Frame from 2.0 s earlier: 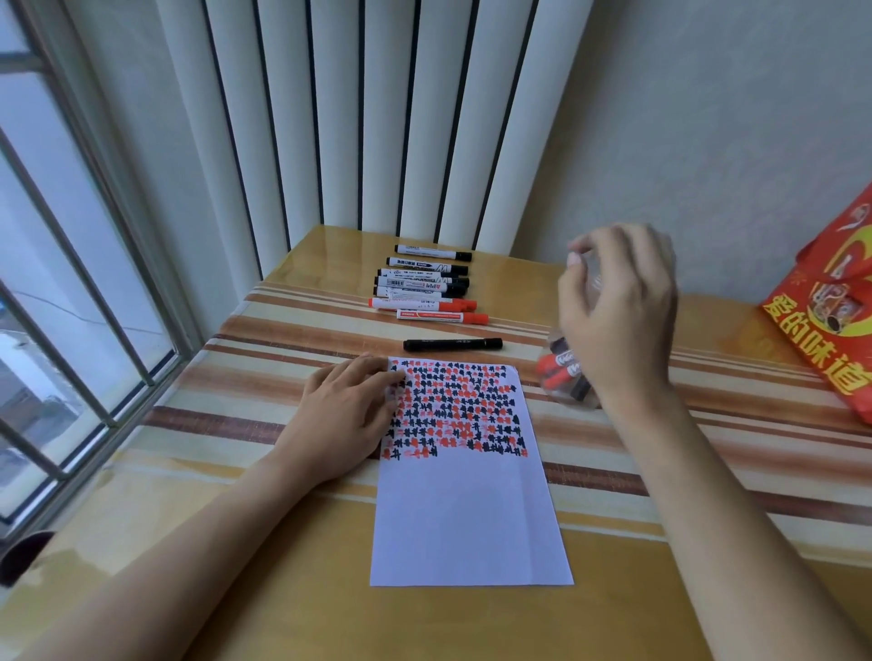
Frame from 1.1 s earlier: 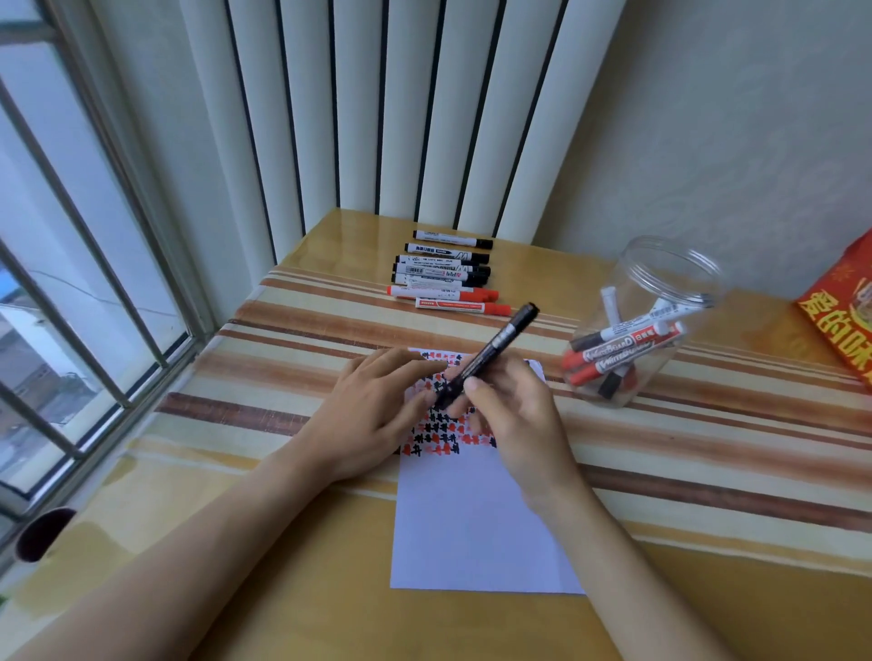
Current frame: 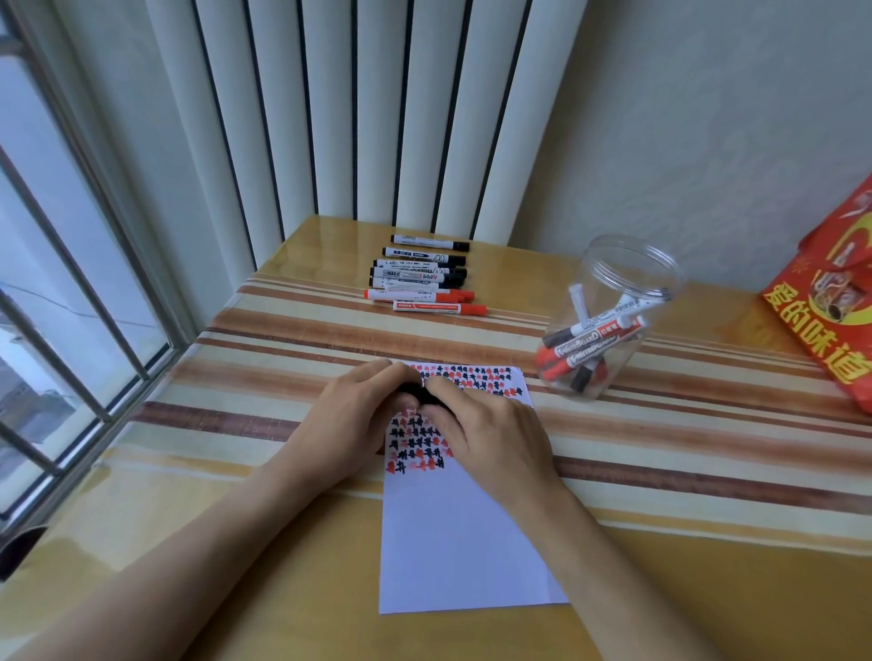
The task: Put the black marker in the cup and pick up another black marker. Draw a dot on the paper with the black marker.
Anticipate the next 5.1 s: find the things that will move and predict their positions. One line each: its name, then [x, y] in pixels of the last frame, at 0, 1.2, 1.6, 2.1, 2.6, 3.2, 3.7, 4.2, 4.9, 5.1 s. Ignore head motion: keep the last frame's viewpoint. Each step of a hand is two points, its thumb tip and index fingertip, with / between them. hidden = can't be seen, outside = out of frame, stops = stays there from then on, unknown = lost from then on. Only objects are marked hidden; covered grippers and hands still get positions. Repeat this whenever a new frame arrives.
black marker: [428, 397] [504, 396] [518, 394] [513, 411] [508, 416] [506, 415] [508, 415] [518, 406] [512, 403] [510, 404]
black marker cap: [410, 390] [407, 362] [407, 362] [407, 362] [407, 362] [407, 362] [407, 362] [407, 362] [410, 377] [409, 382]
left hand: [412, 389]/[421, 384] [401, 405]/[399, 352] [405, 411]/[400, 354] [405, 411]/[404, 355] [403, 411]/[404, 355] [403, 411]/[402, 355] [404, 412]/[403, 356] [425, 393]/[418, 347] [412, 390]/[416, 379] [410, 395]/[414, 382]
right hand: [427, 404]/[435, 395] [464, 388]/[455, 383] [480, 380]/[471, 378] [465, 416]/[487, 424] [464, 420]/[485, 428] [463, 416]/[483, 427] [466, 418]/[485, 427] [473, 410]/[488, 420] [477, 390]/[480, 400] [480, 398]/[481, 399]

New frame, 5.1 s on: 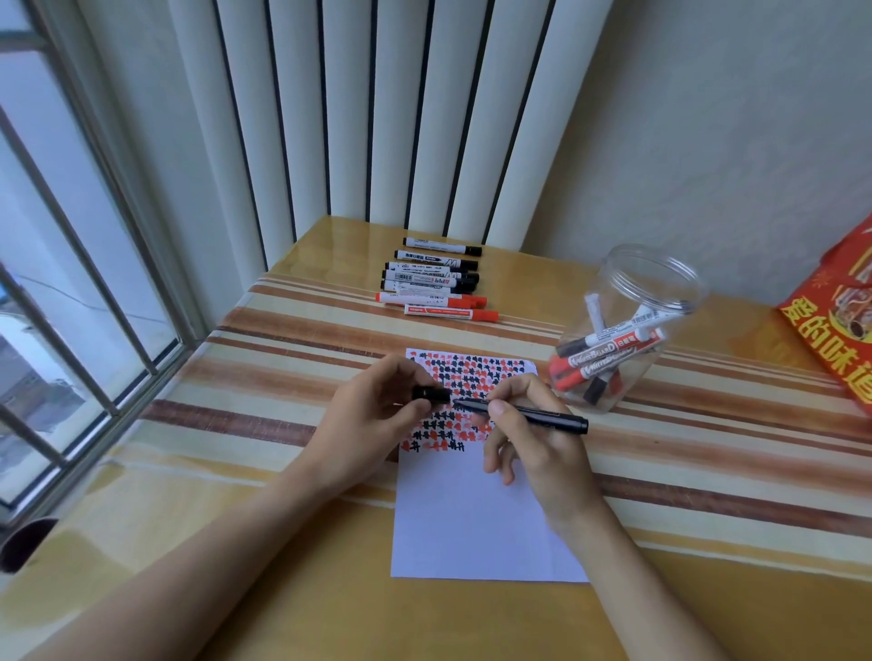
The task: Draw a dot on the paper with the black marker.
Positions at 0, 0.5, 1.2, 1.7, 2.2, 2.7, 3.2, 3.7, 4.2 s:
black marker: [525, 414] [528, 413] [530, 418] [542, 414] [533, 419] [515, 423] [485, 407] [473, 420] [469, 426]
black marker cap: [431, 394] [436, 398] [434, 404] [440, 407] [431, 397] [435, 413] [421, 402] [429, 412] [438, 417]
left hand: [421, 401]/[426, 388] [432, 402]/[435, 390] [433, 408]/[438, 397] [435, 418]/[446, 401] [432, 407]/[420, 393] [435, 421]/[435, 404] [424, 407]/[439, 389] [424, 412]/[435, 399] [431, 412]/[442, 403]
right hand: [494, 407]/[494, 408] [502, 404]/[502, 406] [500, 406]/[499, 410] [510, 401]/[508, 403] [504, 406]/[502, 407] [488, 415]/[488, 416] [501, 399]/[482, 395] [467, 425]/[475, 416] [469, 421]/[479, 433]

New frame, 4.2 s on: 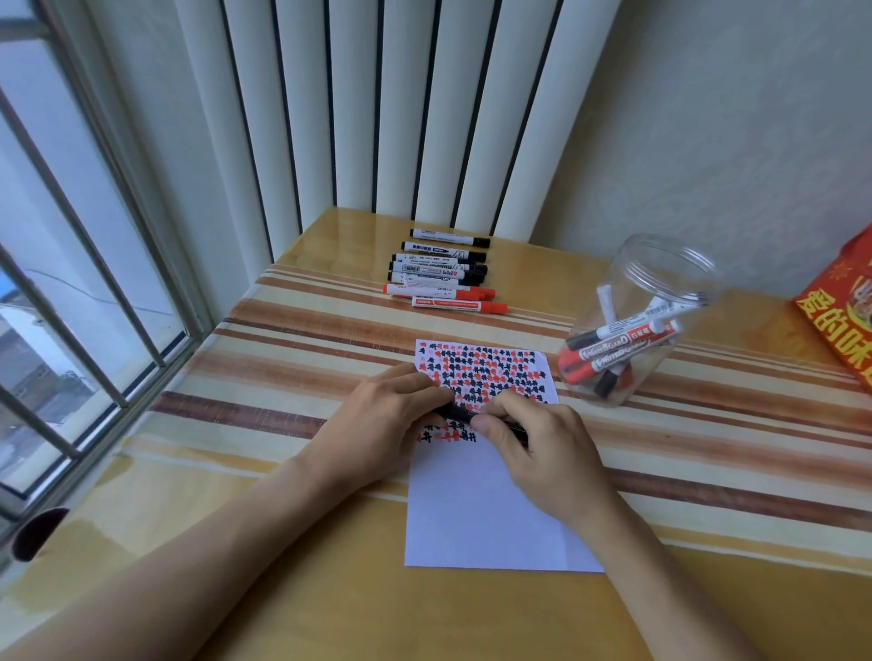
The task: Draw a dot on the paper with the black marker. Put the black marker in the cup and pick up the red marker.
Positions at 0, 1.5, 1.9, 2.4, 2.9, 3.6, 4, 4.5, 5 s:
black marker: [477, 420] [618, 330] [637, 322] stops
red and white whiteboard marker: [459, 304] [459, 304] [457, 302] [456, 315] [444, 382] [467, 352] [463, 388] [449, 401] [498, 387]
red marker cap: [495, 308] [495, 308] [490, 307] [492, 322] [461, 396] hidden hidden hidden [426, 372]
left hand: [439, 406]/[450, 396] [428, 406]/[439, 370] [430, 403]/[438, 368] [431, 403]/[439, 367] [441, 375]/[451, 335] [452, 380]/[451, 385] [456, 388]/[456, 388] [451, 390]/[435, 410] [435, 378]/[429, 372]
right hand: [478, 414]/[488, 426] [676, 265]/[666, 294] [494, 310]/[486, 304] [494, 323]/[491, 307] [467, 401]/[477, 392] [444, 414]/[455, 417] [465, 401]/[464, 372] [445, 406]/[464, 413] [483, 392]/[482, 383]

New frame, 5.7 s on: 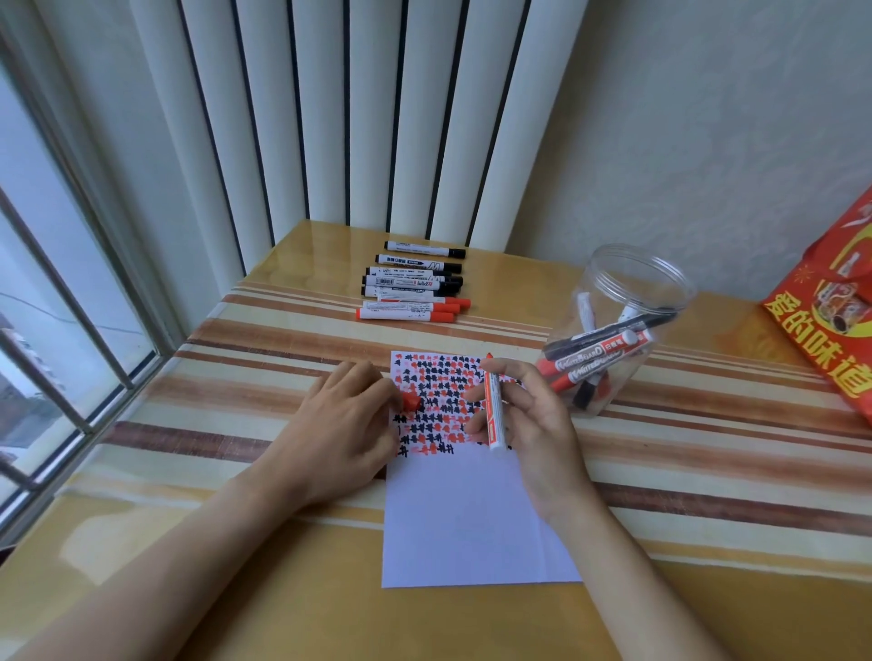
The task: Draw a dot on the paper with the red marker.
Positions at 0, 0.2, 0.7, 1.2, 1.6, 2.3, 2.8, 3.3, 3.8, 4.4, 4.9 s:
red and white whiteboard marker: [493, 403] [504, 378] [520, 405] [523, 431] [523, 433] [525, 432] [524, 430] [524, 427] [524, 428] [520, 421] [515, 422]
red marker cap: [409, 401] [416, 374] [418, 325] [418, 325] [418, 325] [418, 325] [418, 325] [418, 325] [423, 320] [411, 377] [417, 403]
left hand: [392, 426]/[401, 410] [410, 428]/[412, 400] [410, 428]/[418, 380] [408, 424]/[416, 377] [401, 418]/[415, 375] [401, 418]/[414, 378] [401, 419]/[414, 378] [402, 417]/[414, 376] [404, 332]/[414, 308] [405, 383]/[417, 366] [408, 409]/[424, 397]
right hand: [493, 402]/[482, 370] [483, 389]/[485, 383] [472, 395]/[473, 394] [471, 423]/[490, 428] [470, 428]/[491, 437] [475, 429]/[493, 438] [475, 428]/[492, 436] [476, 428]/[494, 437] [475, 420]/[490, 431] [488, 405]/[483, 407] [481, 413]/[490, 416]

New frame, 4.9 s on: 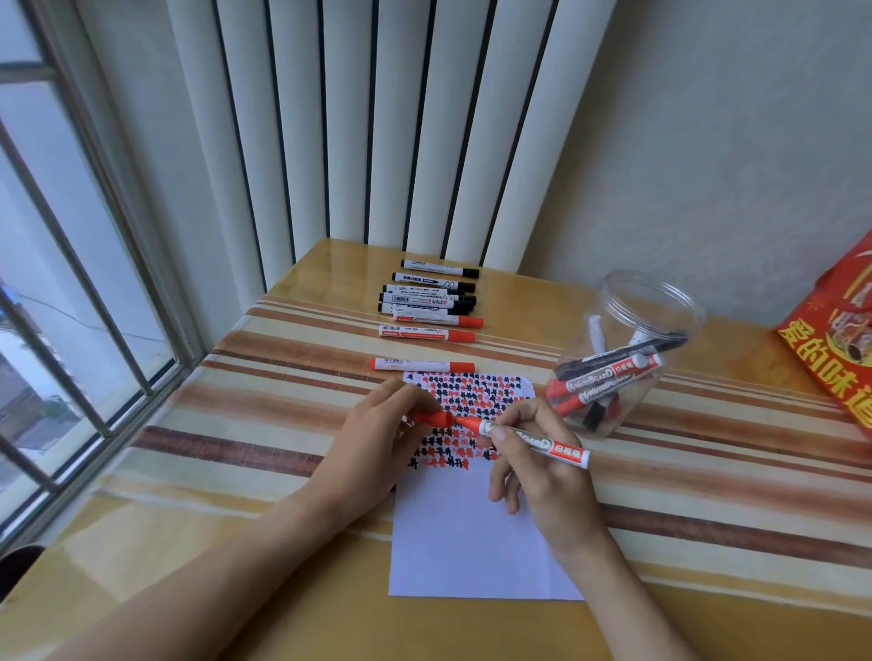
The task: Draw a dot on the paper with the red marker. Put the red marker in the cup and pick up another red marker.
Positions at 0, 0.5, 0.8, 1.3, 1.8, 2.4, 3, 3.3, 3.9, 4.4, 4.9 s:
red and white whiteboard marker: [526, 440] [477, 427] [484, 430] [474, 437] [501, 396] [627, 325] [602, 360] stops
red marker cap: [432, 418] [436, 425] [435, 416] [435, 432] [448, 386] [589, 359] [571, 370] [562, 376] stops
white marker with red end: [422, 365] [422, 365] [422, 365] [422, 365] [422, 365] [422, 365] [422, 365] [417, 363] [477, 410] [460, 432] [450, 436]
red marker cap: [462, 367] [462, 367] [462, 367] [462, 367] [462, 367] [462, 367] [462, 367] [450, 381] [422, 413] [434, 428] [429, 410]
left hand: [422, 424]/[439, 413] [430, 428]/[443, 409] [429, 414]/[426, 411] [429, 430]/[412, 438] [420, 406]/[424, 381] [420, 424]/[425, 399] [416, 415]/[426, 393] [415, 417]/[426, 394] [430, 417]/[428, 414] [437, 415]/[420, 430] [443, 425]/[430, 442]
right hand: [494, 430]/[502, 434] [521, 417]/[487, 419] [497, 435]/[490, 426] [473, 441]/[482, 439] [518, 410]/[525, 392] [657, 283]/[665, 279] [478, 339]/[466, 335] [449, 368]/[440, 363] [471, 414]/[468, 410] [456, 439]/[457, 433] [443, 442]/[462, 448]

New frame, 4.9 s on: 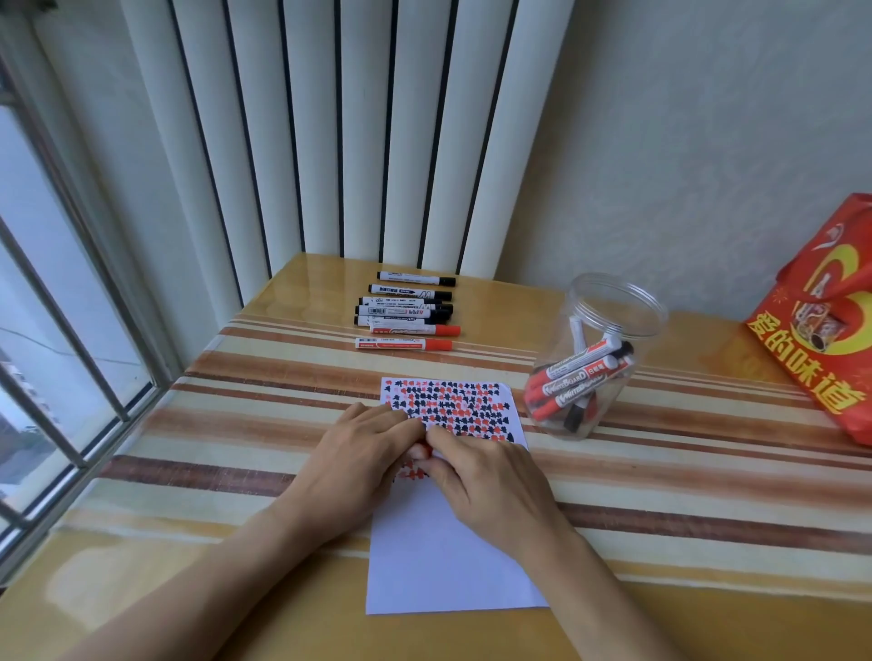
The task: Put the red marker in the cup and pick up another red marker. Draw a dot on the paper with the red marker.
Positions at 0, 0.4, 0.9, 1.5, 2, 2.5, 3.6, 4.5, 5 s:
white marker with red end: [425, 447] [454, 444] [460, 446] [488, 441] [518, 457] [511, 449] [508, 449] [518, 447] [517, 449]
red marker cap: [405, 422] [401, 409] [409, 383] stops
left hand: [418, 436]/[406, 454] [403, 412]/[394, 414] [413, 391]/[407, 362] [388, 454]/[391, 393] [389, 455]/[390, 390] [387, 454]/[387, 391] [386, 453]/[389, 391] [389, 444]/[390, 391] [406, 382]/[409, 363]
right hand: [418, 453]/[439, 458] [430, 447]/[452, 439] [440, 447]/[460, 459] [486, 404]/[477, 384] [480, 438]/[465, 445] [466, 456]/[486, 465] [466, 454]/[486, 464] [476, 454]/[493, 464] [472, 453]/[486, 461]

